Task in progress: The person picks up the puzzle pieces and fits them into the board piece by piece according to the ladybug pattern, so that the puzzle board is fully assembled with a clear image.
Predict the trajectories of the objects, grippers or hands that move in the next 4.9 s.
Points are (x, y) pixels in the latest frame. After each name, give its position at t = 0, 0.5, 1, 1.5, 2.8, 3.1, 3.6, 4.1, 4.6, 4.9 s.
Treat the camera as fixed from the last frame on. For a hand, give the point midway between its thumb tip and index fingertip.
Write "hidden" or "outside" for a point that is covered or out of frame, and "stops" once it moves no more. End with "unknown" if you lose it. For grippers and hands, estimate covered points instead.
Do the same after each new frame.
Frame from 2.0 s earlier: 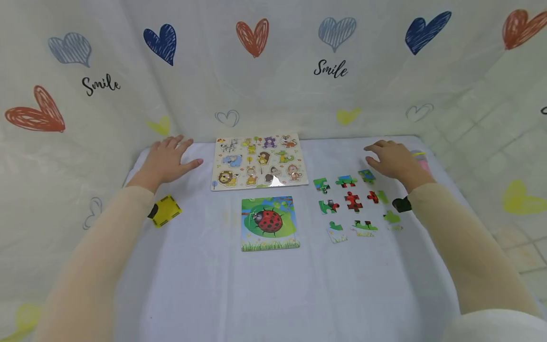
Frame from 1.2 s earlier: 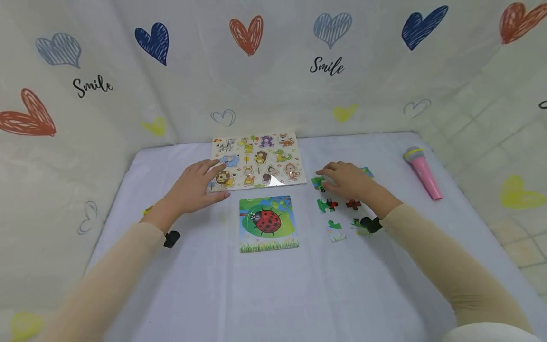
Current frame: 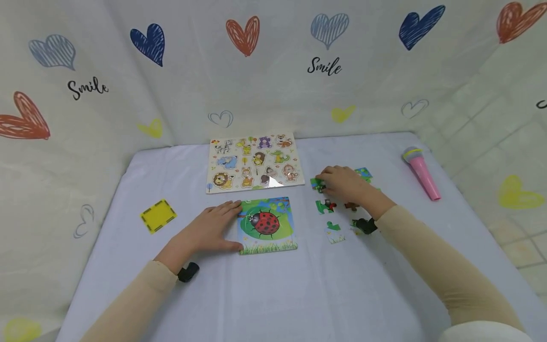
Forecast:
green corner puzzle piece: (318, 184) (318, 184) (318, 183) (311, 186) (269, 201) (260, 204) (250, 208) stops
right hand: (328, 185) (328, 186) (328, 185) (321, 187) (279, 203) (270, 206) (261, 212) (258, 213) stops

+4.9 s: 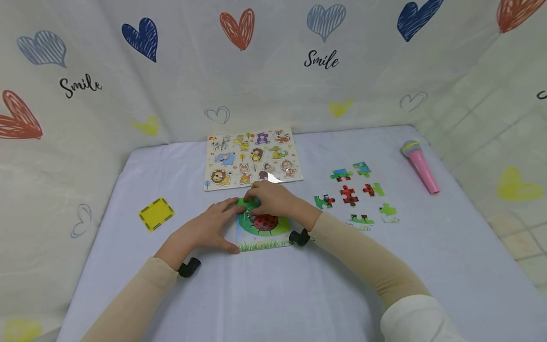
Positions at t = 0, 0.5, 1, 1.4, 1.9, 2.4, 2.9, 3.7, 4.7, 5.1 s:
right hand: (254, 210) (255, 209) (262, 204) (269, 198) (285, 193) (299, 187) (311, 183) (332, 179) (346, 177) (345, 176)

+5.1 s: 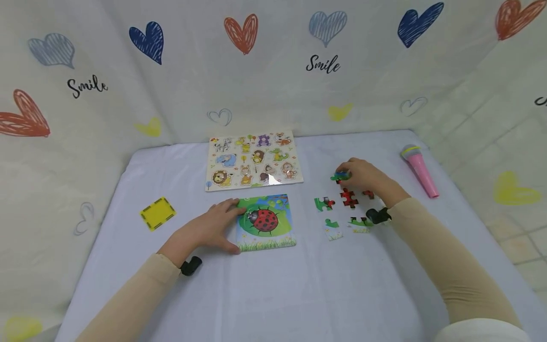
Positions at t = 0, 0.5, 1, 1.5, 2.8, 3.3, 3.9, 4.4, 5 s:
blue, green and red edge puzzle piece: (341, 177) (341, 177) (339, 177) (337, 179) (314, 182) (305, 185) (285, 193) (270, 200) (265, 202)
right hand: (345, 179) (347, 180) (346, 180) (344, 181) (320, 185) (312, 189) (290, 196) (276, 204) (270, 206)

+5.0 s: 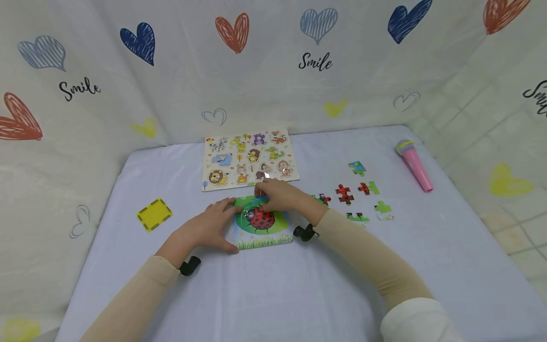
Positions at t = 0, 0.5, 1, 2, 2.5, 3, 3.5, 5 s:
right hand: (266, 204) (262, 206) (262, 207) (271, 202) (270, 205) (270, 204) (283, 194) (362, 169)

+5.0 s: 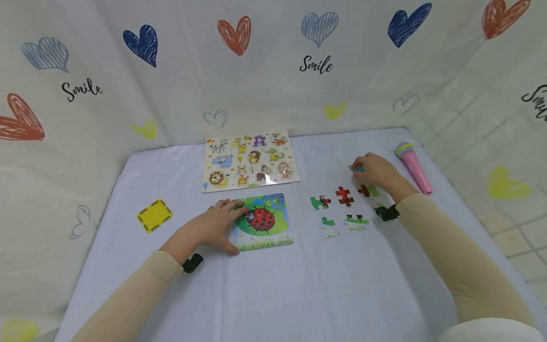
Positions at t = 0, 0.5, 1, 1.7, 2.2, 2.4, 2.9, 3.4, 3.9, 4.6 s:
blue and green corner puzzle piece: (357, 169) (356, 169) (354, 169) (346, 171) (323, 178) (316, 182) (296, 192) (280, 201) (275, 203) (274, 202)
right hand: (362, 171) (367, 166) (363, 166) (356, 163) (334, 171) (326, 174) (306, 186) (290, 195) (286, 199) (283, 197)

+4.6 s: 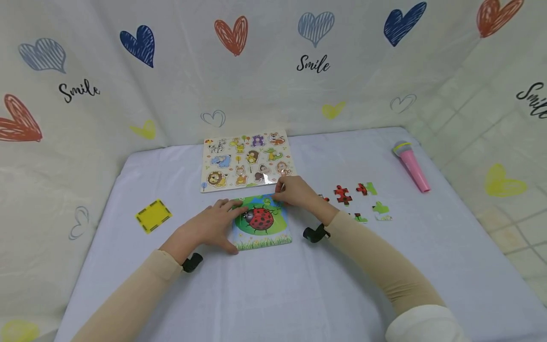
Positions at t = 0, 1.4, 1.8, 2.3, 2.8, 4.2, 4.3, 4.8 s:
left hand: (251, 230) (275, 222) stops
right hand: (282, 197) (279, 205) (279, 204) (279, 207) (279, 208) (276, 207) (278, 205) (283, 206)

